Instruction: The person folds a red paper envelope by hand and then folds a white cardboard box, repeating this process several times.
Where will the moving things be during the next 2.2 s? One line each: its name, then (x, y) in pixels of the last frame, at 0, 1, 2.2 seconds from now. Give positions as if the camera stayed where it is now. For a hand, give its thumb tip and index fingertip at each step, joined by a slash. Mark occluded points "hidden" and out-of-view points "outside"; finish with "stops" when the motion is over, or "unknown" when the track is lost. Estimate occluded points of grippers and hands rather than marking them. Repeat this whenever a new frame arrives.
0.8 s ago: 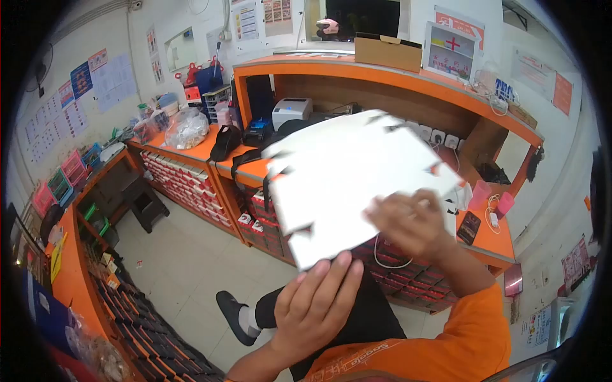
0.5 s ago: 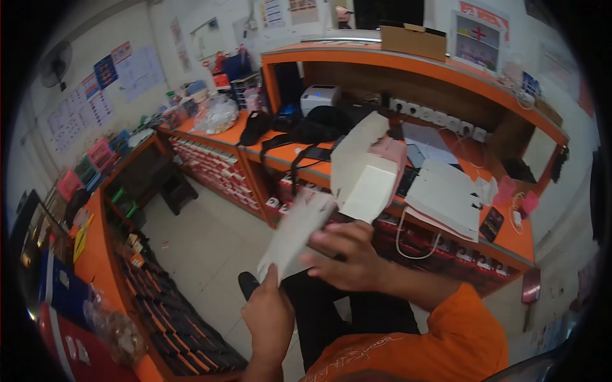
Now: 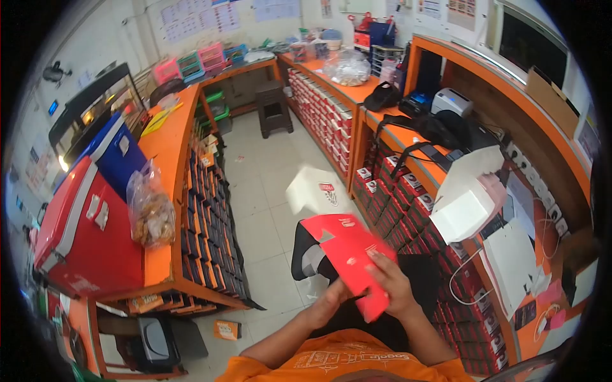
red and white cardboard box blank: (339, 239) (337, 239) (345, 265)
left hand: (343, 296)/(363, 259) (354, 254)/(368, 263) (338, 266)/(353, 259)
right hand: (371, 283)/(370, 260) (362, 277)/(362, 249) (371, 267)/(393, 233)

